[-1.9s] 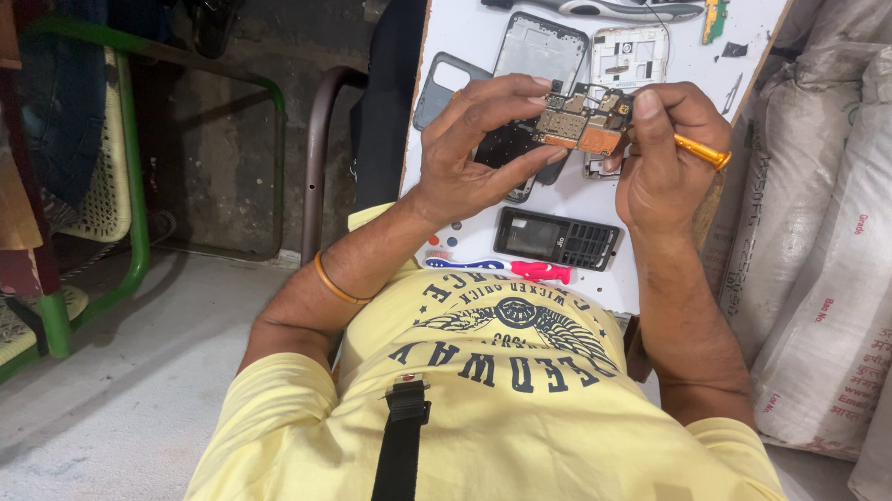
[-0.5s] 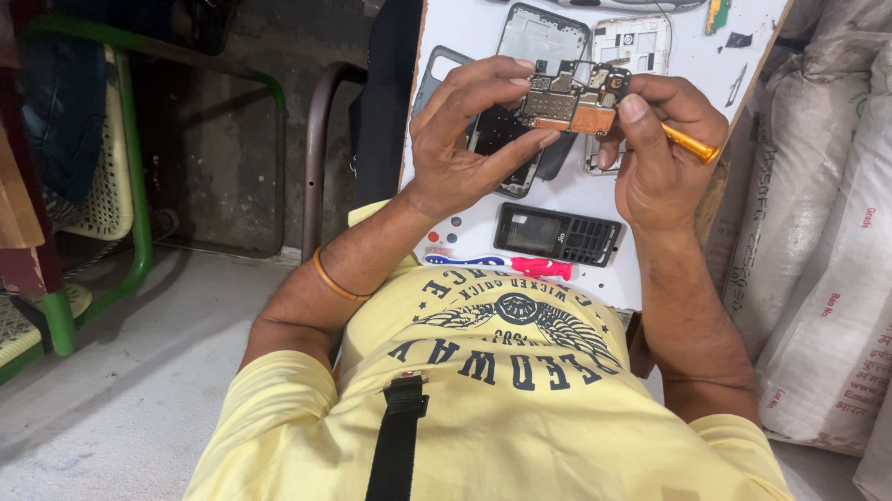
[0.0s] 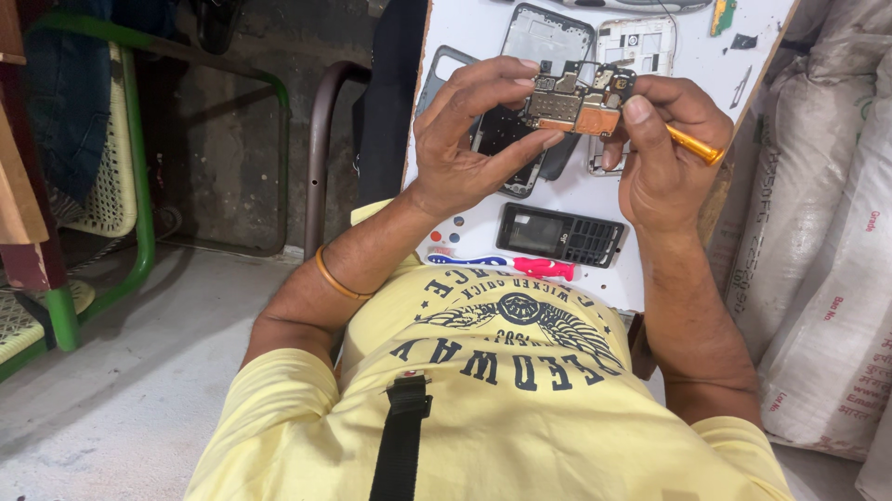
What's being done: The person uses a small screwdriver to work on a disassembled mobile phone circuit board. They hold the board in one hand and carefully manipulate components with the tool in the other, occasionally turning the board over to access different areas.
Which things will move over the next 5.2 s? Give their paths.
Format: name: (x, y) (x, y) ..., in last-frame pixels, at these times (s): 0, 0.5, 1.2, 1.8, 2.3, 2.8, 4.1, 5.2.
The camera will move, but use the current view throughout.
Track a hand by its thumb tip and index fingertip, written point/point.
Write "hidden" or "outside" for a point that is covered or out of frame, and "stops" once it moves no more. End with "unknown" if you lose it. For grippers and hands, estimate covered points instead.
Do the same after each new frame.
phone circuit board with copper foil: (578, 99) (578, 100) (581, 101) (537, 63) (545, 102) (556, 106) (565, 109) (554, 92)
small orange screwdriver: (677, 136) (677, 137) (674, 137) (634, 132) (635, 157) (651, 154) (663, 151) (647, 137)
left hand: (550, 143)/(527, 91) (548, 146)/(527, 91) (558, 142)/(546, 88) (514, 101)/(521, 89) (543, 141)/(553, 120) (538, 135)/(544, 64) (550, 153)/(541, 62) (541, 138)/(527, 44)
right hand: (640, 106)/(633, 89) (638, 107)/(632, 89) (636, 117)/(632, 101) (606, 121)/(604, 99) (600, 126)/(588, 127) (611, 119)/(600, 128) (627, 113)/(611, 113) (615, 118)/(614, 107)

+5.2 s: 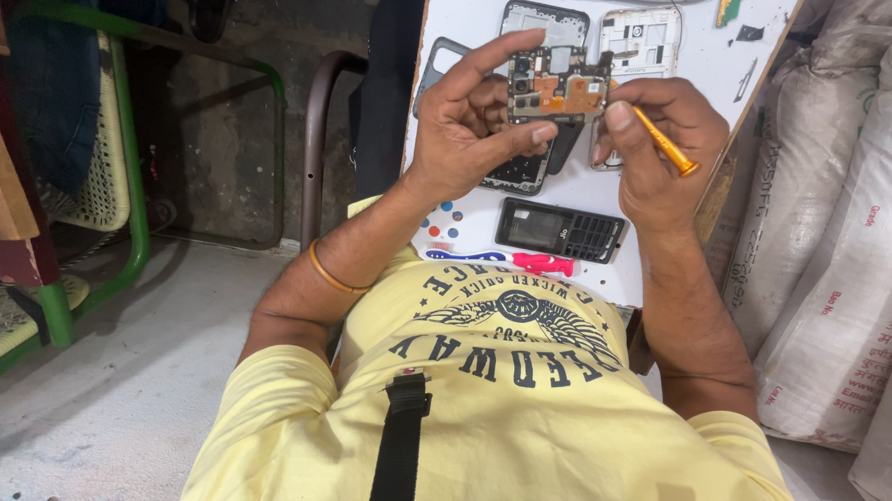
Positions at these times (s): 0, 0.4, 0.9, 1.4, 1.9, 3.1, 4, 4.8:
phone circuit board with copper foil: (557, 85) (570, 101) (568, 101) (561, 89) (551, 75) (553, 78) (531, 60) (533, 60)
small orange screwdriver: (652, 131) (666, 111) (654, 108) (654, 107) (640, 114) (613, 152) (602, 163) (625, 147)
left hand: (543, 132)/(530, 35) (553, 148)/(547, 58) (553, 147)/(550, 55) (546, 134)/(536, 44) (539, 121)/(520, 28) (545, 127)/(526, 40) (533, 111)/(496, 37) (533, 111)/(496, 36)
right hand: (620, 111)/(619, 100) (644, 110)/(633, 79) (629, 109)/(626, 77) (626, 108)/(626, 82) (603, 121)/(613, 88) (599, 136)/(600, 111) (593, 141)/(587, 115) (611, 133)/(600, 109)

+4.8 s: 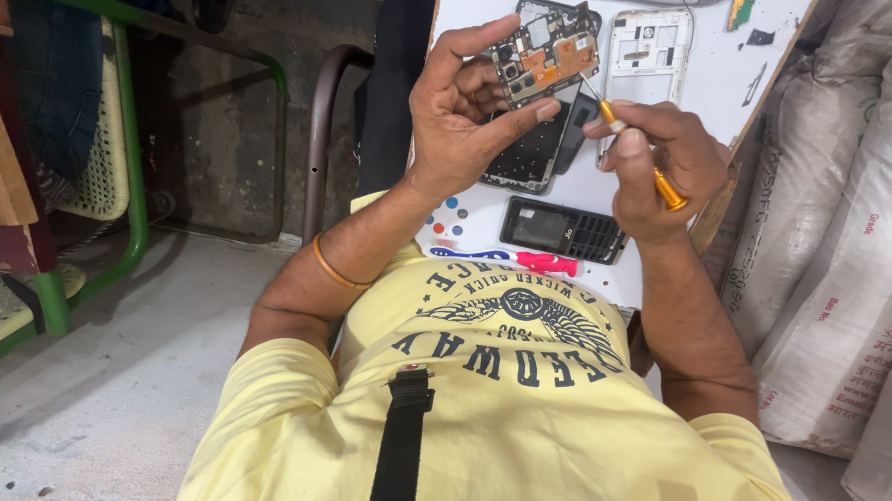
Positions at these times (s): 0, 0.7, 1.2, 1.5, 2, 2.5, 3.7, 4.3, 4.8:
phone circuit board with copper foil: (546, 57) (558, 73) (558, 70) (566, 83) (570, 86) (575, 96) (584, 105) (585, 107) (581, 100)
small orange screwdriver: (636, 147) (651, 139) (658, 152) (643, 143) (630, 145) (619, 155) (621, 154) (616, 155) (610, 159)
left hand: (543, 109)/(510, 31) (550, 121)/(529, 40) (549, 117)/(530, 36) (555, 130)/(541, 48) (557, 131)/(546, 49) (565, 138)/(560, 48) (568, 146)/(567, 64) (566, 148)/(572, 64) (569, 144)/(564, 58)
right hand: (622, 133)/(612, 109) (648, 127)/(645, 98) (650, 127)/(645, 106) (633, 126)/(629, 103) (623, 131)/(620, 109) (607, 136)/(607, 113) (607, 135)/(608, 115) (604, 136)/(602, 117) (598, 138)/(597, 118)

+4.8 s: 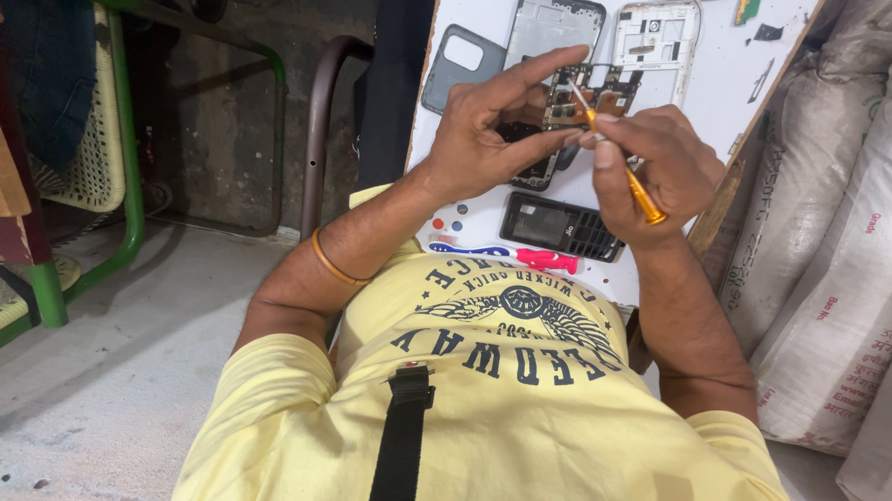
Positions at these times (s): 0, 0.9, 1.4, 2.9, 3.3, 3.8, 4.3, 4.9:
phone circuit board with copper foil: (590, 96) (582, 85) (574, 70) (555, 55) (582, 92) (571, 123) (561, 109) (527, 83)
small orange screwdriver: (617, 157) (603, 168) (600, 174) (707, 141) (673, 130) (659, 122) (661, 121) (617, 167)
left hand: (575, 141)/(574, 53) (563, 129)/(562, 45) (564, 120)/(547, 34) (550, 109)/(524, 27) (566, 147)/(555, 55) (553, 181)/(584, 42) (537, 159)/(574, 53) (493, 136)/(558, 39)
right hand: (606, 135)/(605, 115) (586, 147)/(584, 133) (580, 154)/(577, 144) (693, 116)/(696, 93) (639, 102)/(652, 96) (628, 108)/(651, 103) (638, 112)/(663, 104) (599, 157)/(609, 129)

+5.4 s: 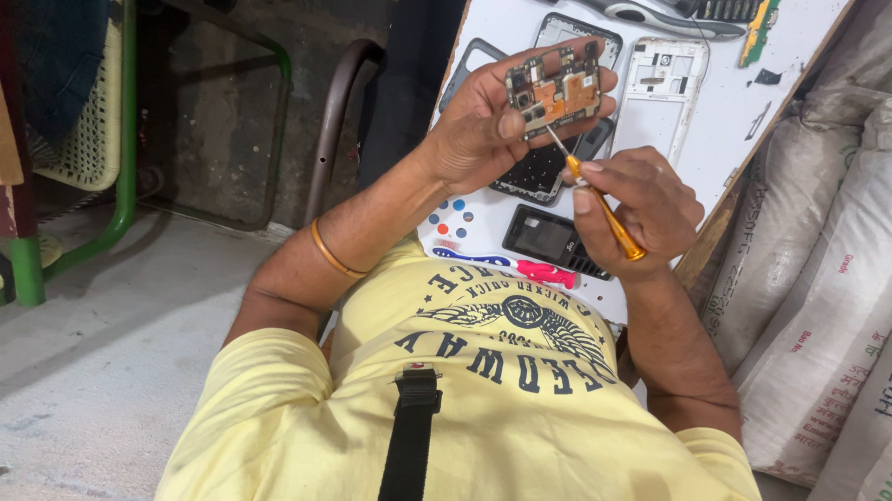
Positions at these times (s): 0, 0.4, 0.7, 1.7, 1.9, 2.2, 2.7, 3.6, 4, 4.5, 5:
small orange screwdriver: (596, 198) (604, 189) (586, 202) (614, 183) (610, 187) (610, 180) (612, 184) (607, 177) (582, 193) (576, 204) (616, 175)
left hand: (514, 126)/(580, 58) (518, 119)/(580, 51) (516, 128)/(577, 45) (505, 127)/(573, 54) (506, 123)/(571, 54) (493, 114)/(568, 53) (490, 110)/(567, 50) (512, 123)/(569, 47) (516, 128)/(565, 32) (522, 131)/(569, 33) (508, 117)/(570, 47)
right hand: (584, 182)/(594, 163) (581, 177)/(589, 161) (570, 186)/(577, 171) (602, 169)/(608, 153) (603, 167)/(608, 152) (598, 167)/(606, 151) (600, 169)/(608, 154) (586, 165)/(595, 149) (571, 178)/(580, 164) (563, 193)/(571, 179) (603, 160)/(612, 143)

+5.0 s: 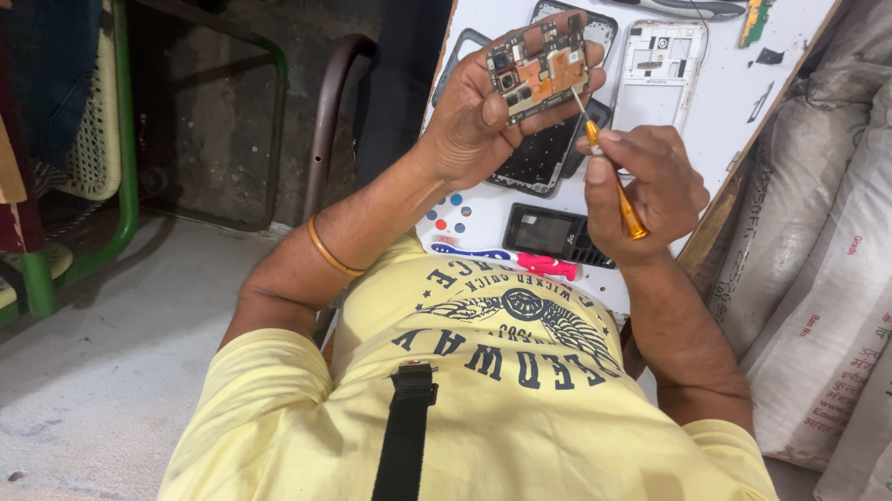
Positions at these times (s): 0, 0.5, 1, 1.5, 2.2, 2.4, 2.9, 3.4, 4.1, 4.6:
phone circuit board with copper foil: (538, 70) (533, 67) (535, 72) (541, 68) (543, 72) (545, 76) (548, 75) (566, 93) (580, 88) (565, 71)
small orange screwdriver: (609, 167) (593, 175) (587, 179) (634, 164) (631, 168) (635, 165) (637, 169) (643, 164) (690, 150) (678, 168)
left hand: (497, 113)/(560, 38) (486, 108)/(559, 30) (486, 110)/(559, 42) (478, 50)/(567, 64) (488, 50)/(565, 73) (491, 56)/(565, 75) (493, 61)/(568, 81) (518, 108)/(576, 87) (535, 80)/(594, 83) (517, 47)/(584, 28)
right hand: (596, 152)/(604, 135) (587, 161)/(594, 145) (586, 163)/(592, 148) (618, 152)/(637, 130) (620, 149)/(625, 132) (624, 148)/(628, 131) (630, 148)/(634, 131) (633, 139)/(638, 124) (645, 127)/(666, 100) (639, 141)/(660, 116)

